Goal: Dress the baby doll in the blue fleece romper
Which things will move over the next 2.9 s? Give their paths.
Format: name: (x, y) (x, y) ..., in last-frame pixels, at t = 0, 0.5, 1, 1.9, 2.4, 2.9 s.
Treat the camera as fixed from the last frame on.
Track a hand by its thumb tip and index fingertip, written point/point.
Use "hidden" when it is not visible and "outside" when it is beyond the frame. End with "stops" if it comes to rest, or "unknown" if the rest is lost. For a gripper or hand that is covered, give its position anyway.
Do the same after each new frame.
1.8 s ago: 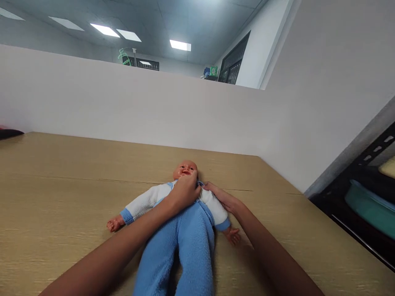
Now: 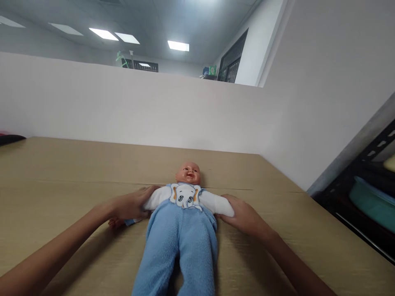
baby doll in blue fleece romper: (183, 218) (190, 222) (189, 224) (190, 226) (192, 218) (185, 215)
left hand: (151, 212)/(163, 190) (147, 208)/(155, 193) (161, 232)/(164, 233) (228, 220)/(228, 201) (225, 208)/(225, 194) (209, 167)/(206, 159)
right hand: (219, 215)/(217, 204) (230, 213)/(228, 197) (219, 218)/(220, 222) (246, 199)/(245, 201) (241, 206)/(241, 208) (242, 205)/(243, 208)

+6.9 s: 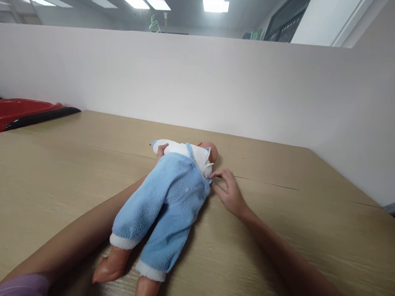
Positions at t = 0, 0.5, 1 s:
baby doll in blue fleece romper: (174, 185) (180, 194) (189, 208)
right hand: (212, 184)/(213, 180) (211, 180)/(209, 171) (245, 176)/(223, 172)

